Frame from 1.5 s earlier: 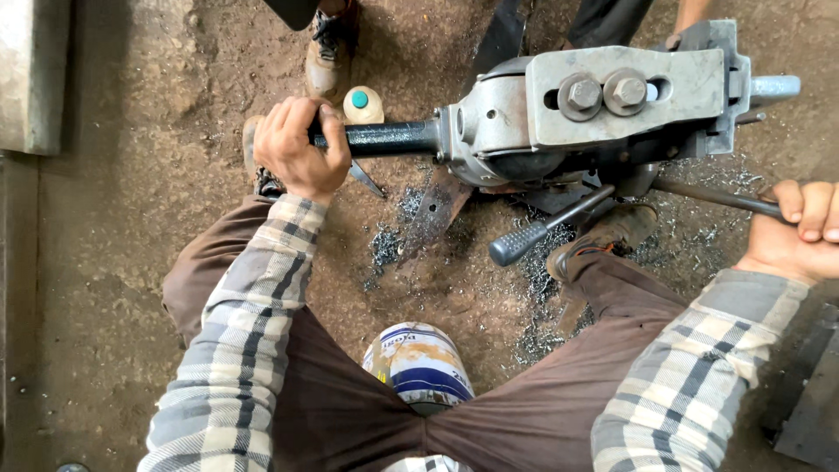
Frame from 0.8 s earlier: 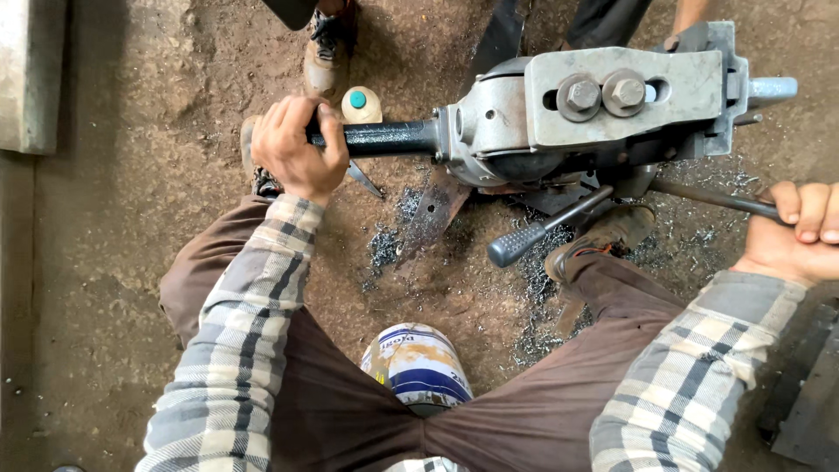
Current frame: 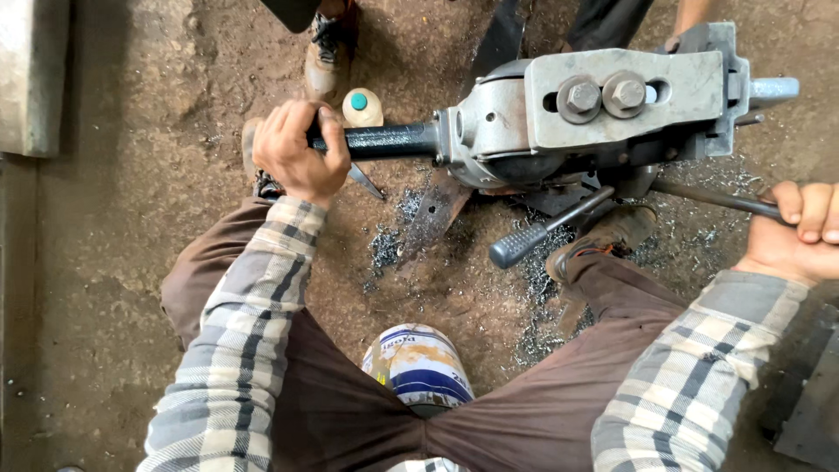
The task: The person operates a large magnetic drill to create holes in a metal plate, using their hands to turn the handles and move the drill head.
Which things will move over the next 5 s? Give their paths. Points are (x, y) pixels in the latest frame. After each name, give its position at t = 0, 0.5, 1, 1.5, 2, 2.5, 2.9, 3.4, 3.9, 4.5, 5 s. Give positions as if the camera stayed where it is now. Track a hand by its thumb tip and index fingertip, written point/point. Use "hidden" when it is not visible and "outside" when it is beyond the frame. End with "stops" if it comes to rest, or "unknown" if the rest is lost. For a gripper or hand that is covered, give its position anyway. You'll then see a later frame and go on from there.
large grey magnetic drill with feed handles: (593, 121) (593, 123) (591, 118) (598, 121) (595, 119) (597, 114) (606, 108) (592, 109) stops
right hand: outside/(836, 243) outside/(835, 244) outside/(837, 245) outside/(836, 247) outside/(838, 247) outside/(837, 236) outside outside stops

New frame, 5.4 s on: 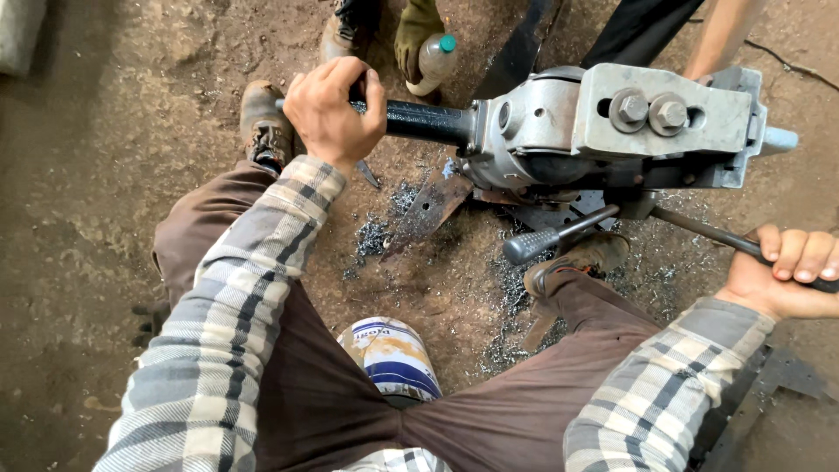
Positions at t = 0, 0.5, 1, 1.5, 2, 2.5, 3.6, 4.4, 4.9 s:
right hand: outside/(813, 282) outside/(818, 281) outside/(818, 285) outside/(813, 286) (836, 257)/(807, 283) outside/(810, 289) outside/(808, 289) stops

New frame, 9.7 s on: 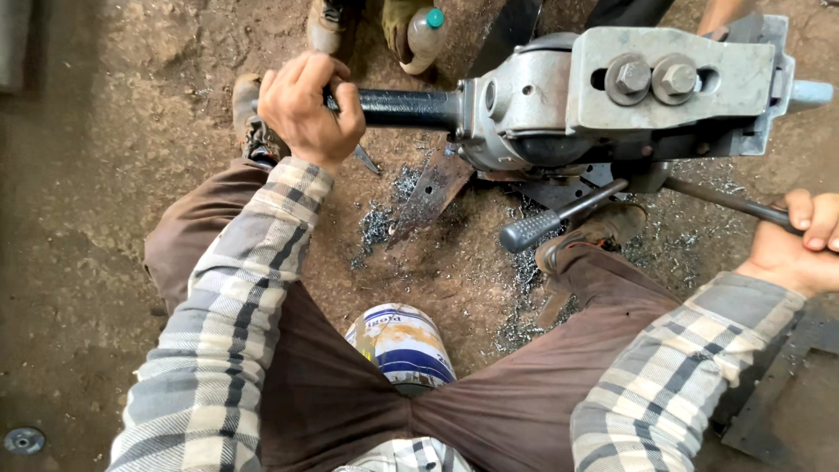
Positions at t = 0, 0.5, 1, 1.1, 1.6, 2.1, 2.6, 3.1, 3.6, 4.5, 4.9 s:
right hand: outside/(838, 253) outside outside outside/(838, 253) outside/(838, 251) (654, 209)/(657, 197) (496, 252)/(534, 240) (497, 248)/(529, 243) stops

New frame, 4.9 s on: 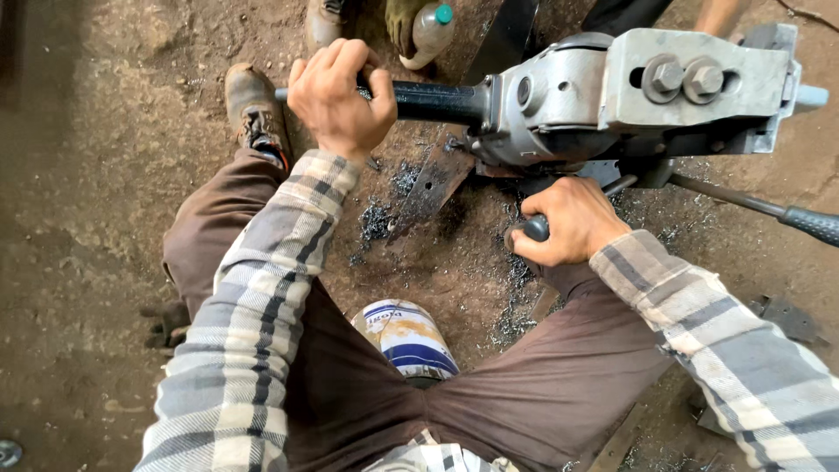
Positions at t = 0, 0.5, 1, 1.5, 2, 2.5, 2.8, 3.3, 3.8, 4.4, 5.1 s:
right hand: (515, 236)/(543, 230) (514, 238)/(544, 231) (517, 240)/(547, 235) (513, 241)/(532, 237) (517, 232)/(531, 232) (514, 232)/(531, 227) stops

